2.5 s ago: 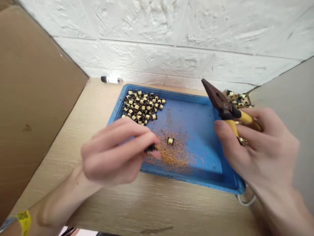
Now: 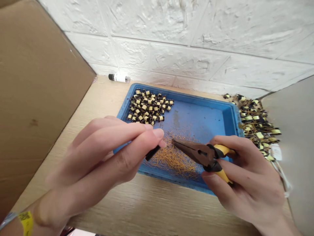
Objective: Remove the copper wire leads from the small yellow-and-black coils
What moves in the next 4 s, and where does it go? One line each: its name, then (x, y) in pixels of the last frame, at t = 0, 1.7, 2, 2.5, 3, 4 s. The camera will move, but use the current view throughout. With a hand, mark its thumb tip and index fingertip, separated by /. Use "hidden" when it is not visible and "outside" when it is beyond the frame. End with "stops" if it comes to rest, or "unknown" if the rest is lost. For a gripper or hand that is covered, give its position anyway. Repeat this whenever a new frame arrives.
needle-nose pliers with yellow handles: (212, 159) (208, 132) (202, 138) (202, 136) (206, 128) (212, 143)
small yellow-and-black coil: (153, 153) (142, 139) (147, 131) (144, 115) (160, 121) (186, 159)
left hand: (140, 153)/(165, 138) (141, 129)/(163, 131) (160, 131)/(172, 120) (148, 115)/(157, 101) (171, 128)/(158, 113) (196, 153)/(191, 160)
right hand: (205, 161)/(209, 174) (206, 142)/(210, 157) (201, 148)/(209, 162) (200, 146)/(205, 160) (203, 138)/(206, 152) (185, 171)/(188, 156)

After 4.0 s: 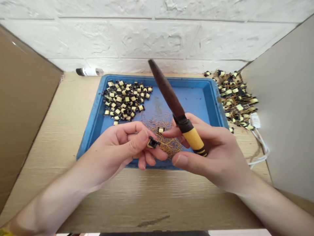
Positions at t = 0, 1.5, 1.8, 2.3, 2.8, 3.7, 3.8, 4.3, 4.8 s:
needle-nose pliers with yellow handles: (183, 121) (187, 120) (188, 119) (199, 114) (190, 120) (189, 117) (189, 118) (188, 120) (182, 119)
small yellow-and-black coil: (152, 143) (159, 150) (163, 153) (157, 139) (156, 140) (158, 149) stops
left hand: (160, 134)/(160, 142) (161, 141)/(156, 153) (171, 157)/(175, 152) (162, 147)/(169, 146) (162, 148)/(170, 143) (163, 155)/(171, 158) (164, 156)/(168, 163) (164, 153)/(171, 158) (164, 158)/(173, 159)
right hand: (159, 155)/(159, 140) (166, 145)/(172, 155) (164, 145)/(170, 154) (173, 140)/(178, 149) (174, 140)/(177, 150) (169, 144)/(175, 156) (168, 144)/(175, 157) (169, 146)/(177, 159) (165, 146)/(173, 157)

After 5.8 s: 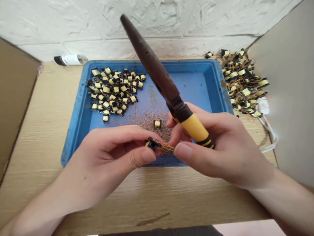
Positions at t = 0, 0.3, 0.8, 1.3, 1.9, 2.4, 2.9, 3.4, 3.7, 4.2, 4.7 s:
needle-nose pliers with yellow handles: (178, 108) (178, 109) (177, 114) (183, 106) (180, 104) (182, 102) (174, 112) (191, 100) (180, 108) (176, 117) (177, 114)
small yellow-and-black coil: (152, 144) (151, 145) (152, 146) (154, 153) (155, 153) (155, 154) (155, 155) (153, 145) (153, 145) (156, 148) (152, 140)
left hand: (161, 149)/(168, 151) (157, 147)/(167, 150) (157, 151)/(172, 150) (160, 152)/(166, 161) (159, 158)/(165, 170) (159, 162)/(164, 173) (159, 164)/(168, 175) (161, 154)/(155, 166) (161, 153)/(158, 161) (166, 149)/(172, 147) (159, 144)/(153, 165)
right hand: (163, 145)/(175, 155) (163, 146)/(175, 158) (169, 143)/(173, 157) (173, 137)/(183, 151) (171, 136)/(170, 147) (171, 136)/(168, 149) (166, 140)/(174, 158) (164, 136)/(174, 145) (160, 146)/(168, 147) (167, 142)/(164, 149) (168, 141)/(168, 151)

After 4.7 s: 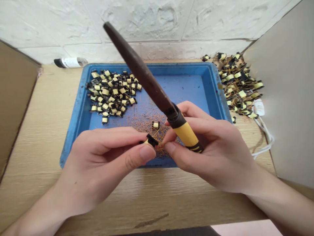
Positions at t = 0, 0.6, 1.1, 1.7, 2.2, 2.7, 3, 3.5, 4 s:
needle-nose pliers with yellow handles: (174, 116) (191, 102) (166, 125) (164, 123) (174, 116) (171, 118) (172, 114) (168, 117) (183, 100)
small yellow-and-black coil: (151, 142) (145, 148) (154, 158) (154, 159) (149, 149) (152, 147) (152, 144) (150, 146) (128, 123)
left hand: (157, 145)/(151, 166) (154, 150)/(144, 161) (163, 162)/(158, 167) (168, 160)/(158, 162) (156, 146)/(153, 158) (153, 152)/(166, 159) (154, 150)/(172, 141) (157, 151)/(166, 154) (142, 128)/(140, 113)
right hand: (166, 142)/(166, 153) (173, 132)/(176, 144) (160, 151)/(167, 160) (159, 154)/(167, 162) (164, 142)/(171, 157) (165, 144)/(172, 155) (164, 139)/(171, 152) (163, 142)/(166, 153) (168, 124)/(160, 124)

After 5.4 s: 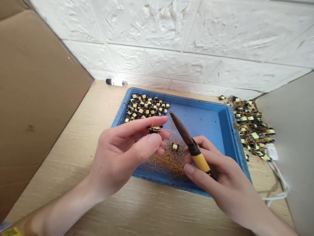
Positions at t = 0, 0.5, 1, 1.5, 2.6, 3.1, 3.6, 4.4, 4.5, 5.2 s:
needle-nose pliers with yellow handles: (194, 149) (192, 150) (191, 152) (190, 152) (239, 121) (204, 141) (204, 147) (204, 154) stops
small yellow-and-black coil: (155, 130) (152, 131) (149, 124) (155, 130) hidden (153, 136) (157, 138) (164, 145) stops
left hand: (162, 135)/(168, 120) (156, 132)/(166, 126) (155, 127)/(160, 120) (161, 131)/(166, 123) (163, 156)/(185, 159) (156, 140)/(167, 137) (163, 143)/(171, 129) (164, 149)/(180, 138) (162, 147)/(177, 138) (159, 147)/(179, 148)
right hand: (183, 162)/(185, 174) (181, 162)/(185, 176) (181, 165)/(188, 180) (179, 162)/(185, 179) (221, 139)/(233, 164) (199, 153)/(201, 167) (199, 158)/(209, 176) (196, 163)/(195, 179) (196, 164)/(194, 178) (196, 164)/(200, 180)

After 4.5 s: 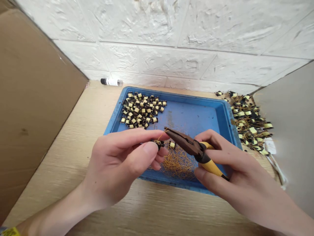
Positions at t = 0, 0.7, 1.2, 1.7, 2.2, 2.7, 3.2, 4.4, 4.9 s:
needle-nose pliers with yellow handles: (200, 151) (199, 153) (195, 151) (249, 115) (217, 137) (202, 153) (201, 152) (208, 154) (201, 161)
small yellow-and-black coil: (157, 144) (156, 143) (155, 140) (154, 141) (153, 141) (158, 146) (157, 144) (160, 149) (159, 153)
left hand: (156, 146)/(169, 135) (154, 146)/(172, 146) (155, 142)/(172, 143) (159, 153)/(176, 165) (147, 143)/(173, 141) (153, 146)/(178, 150) (152, 140)/(163, 152) (154, 146)/(181, 146) (156, 148)/(188, 153)
right hand: (193, 162)/(191, 175) (193, 162)/(197, 177) (190, 160)/(197, 179) (225, 130)/(240, 156) (207, 148)/(217, 167) (201, 162)/(208, 179) (198, 158)/(206, 179) (206, 162)/(221, 184) (200, 169)/(213, 192)

